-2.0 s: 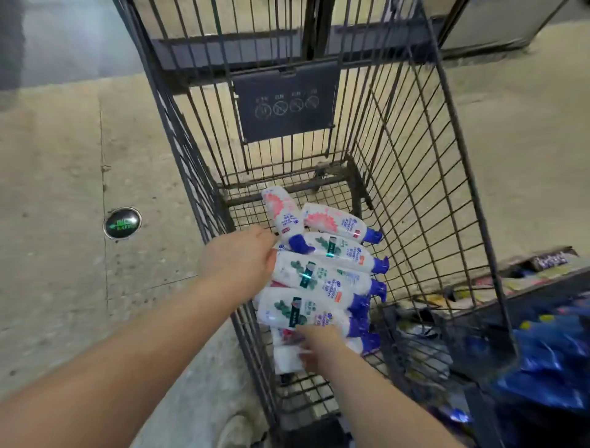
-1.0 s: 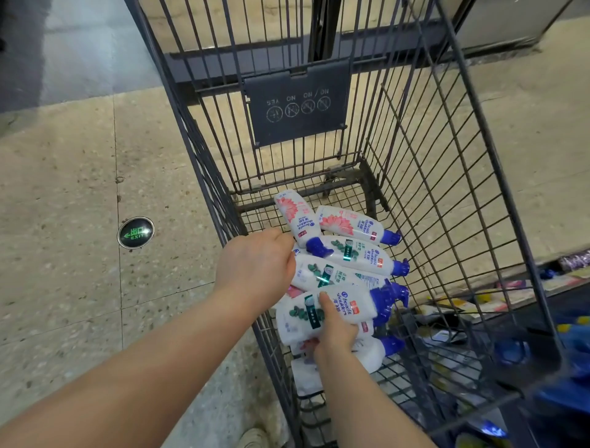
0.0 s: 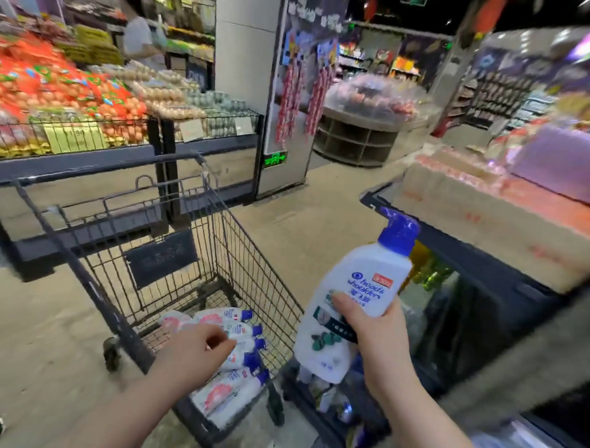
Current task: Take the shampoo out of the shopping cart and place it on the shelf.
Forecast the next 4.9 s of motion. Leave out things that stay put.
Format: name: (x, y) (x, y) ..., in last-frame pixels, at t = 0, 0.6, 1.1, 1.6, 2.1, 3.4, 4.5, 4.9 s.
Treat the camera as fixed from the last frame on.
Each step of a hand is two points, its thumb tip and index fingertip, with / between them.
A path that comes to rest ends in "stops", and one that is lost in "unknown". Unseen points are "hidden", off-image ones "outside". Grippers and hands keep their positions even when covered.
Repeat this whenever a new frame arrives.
white pump shampoo bottle with green label: (355, 300) hidden hidden outside outside outside outside outside
left hand: (239, 334)/(235, 346) outside outside outside outside/(549, 404) (571, 445)/(552, 406) outside outside

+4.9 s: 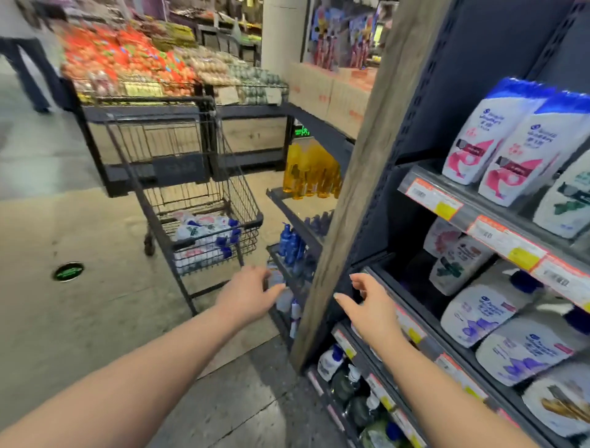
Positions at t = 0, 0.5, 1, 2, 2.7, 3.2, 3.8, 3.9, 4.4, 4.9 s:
white pump shampoo bottle with green label: hidden (198, 235) (198, 235) (198, 235) (201, 224) (195, 162) (213, 140) (225, 153) (340, 379) (435, 355)
left hand: (286, 280)/(272, 272) (140, 262)/(133, 254) (147, 204)/(140, 202) (170, 192)/(166, 198) (171, 195)/(165, 201) (168, 182)/(167, 185) (194, 170)/(198, 174) (205, 182)/(210, 185) (287, 322)/(302, 312) (374, 316)/(380, 303)
right hand: (335, 290)/(347, 273) (208, 251)/(216, 239) (187, 209)/(186, 209) (188, 235)/(188, 238) (198, 219)/(207, 228) (191, 164)/(201, 164) (210, 144)/(224, 142) (220, 158)/(239, 155) (326, 378)/(367, 376) (418, 354)/(452, 351)

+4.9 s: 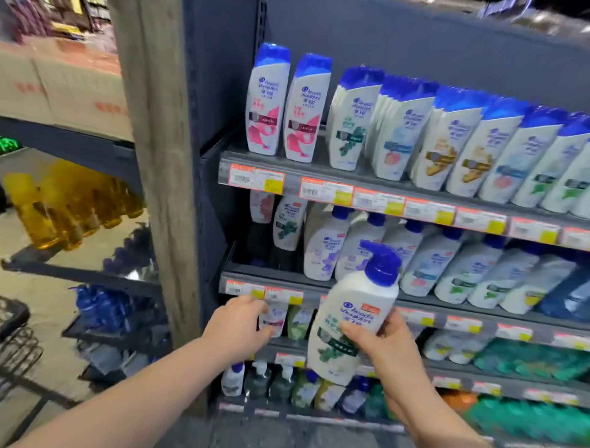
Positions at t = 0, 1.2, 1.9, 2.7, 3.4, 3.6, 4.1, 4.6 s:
white pump shampoo bottle with green label: (354, 319) (287, 237) (291, 226) (289, 231) stops
left hand: (276, 321)/(270, 302) (285, 266)/(271, 238) (286, 253)/(278, 239) (268, 269)/(262, 261) outside outside outside outside
right hand: (340, 327)/(355, 302) (279, 242)/(289, 232) (287, 267)/(301, 240) (285, 273)/(294, 255) (118, 388)/(127, 350) outside outside outside

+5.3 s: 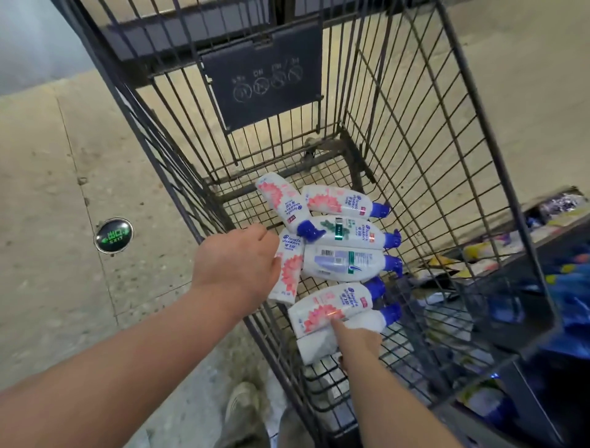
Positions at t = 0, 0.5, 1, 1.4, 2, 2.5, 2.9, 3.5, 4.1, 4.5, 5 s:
white pump shampoo bottle with green label: (343, 336) (339, 323) (333, 316) (336, 311) outside hidden hidden hidden hidden hidden hidden
left hand: (285, 243)/(275, 238) (287, 247)/(276, 240) (286, 247)/(273, 243) (284, 246)/(273, 241) (299, 250)/(284, 222) unknown
right hand: (325, 312)/(358, 340) (358, 319)/(349, 328) (318, 296)/(323, 310) (314, 290)/(322, 299) (497, 267)/(560, 234) unknown

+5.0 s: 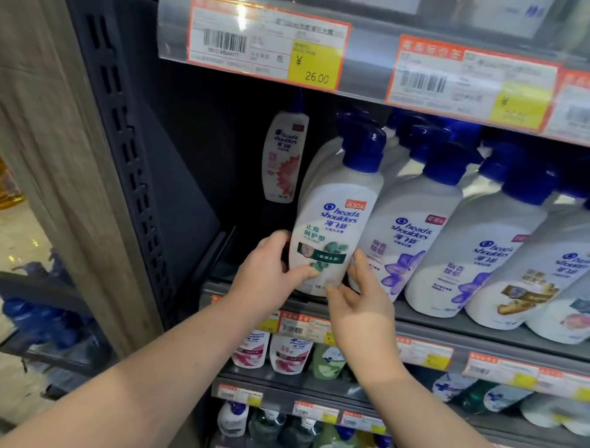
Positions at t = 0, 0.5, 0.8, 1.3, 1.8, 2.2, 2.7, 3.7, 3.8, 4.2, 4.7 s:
left hand: (317, 267)/(302, 241) (315, 261)/(302, 232) (304, 277)/(285, 244) (139, 405)/(111, 368) unknown
right hand: (327, 280)/(340, 239) (340, 282)/(343, 241) (344, 294)/(347, 259) (295, 358)/(282, 313) unknown

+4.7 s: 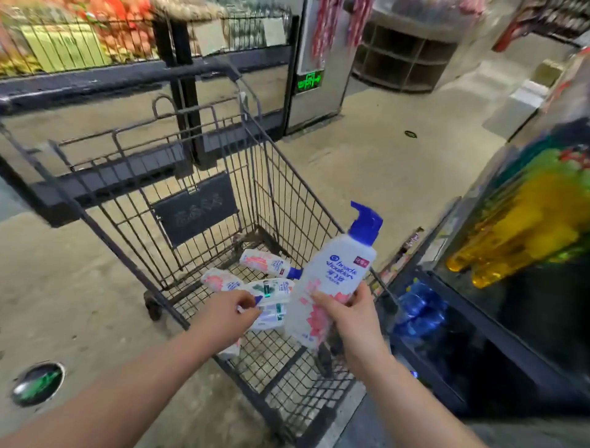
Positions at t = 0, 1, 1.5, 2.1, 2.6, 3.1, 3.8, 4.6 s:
white pump shampoo bottle with pink flower: (332, 282) hidden outside outside outside outside outside hidden
left hand: (263, 305)/(260, 305) outside outside outside outside outside outside (263, 419)/(241, 399)

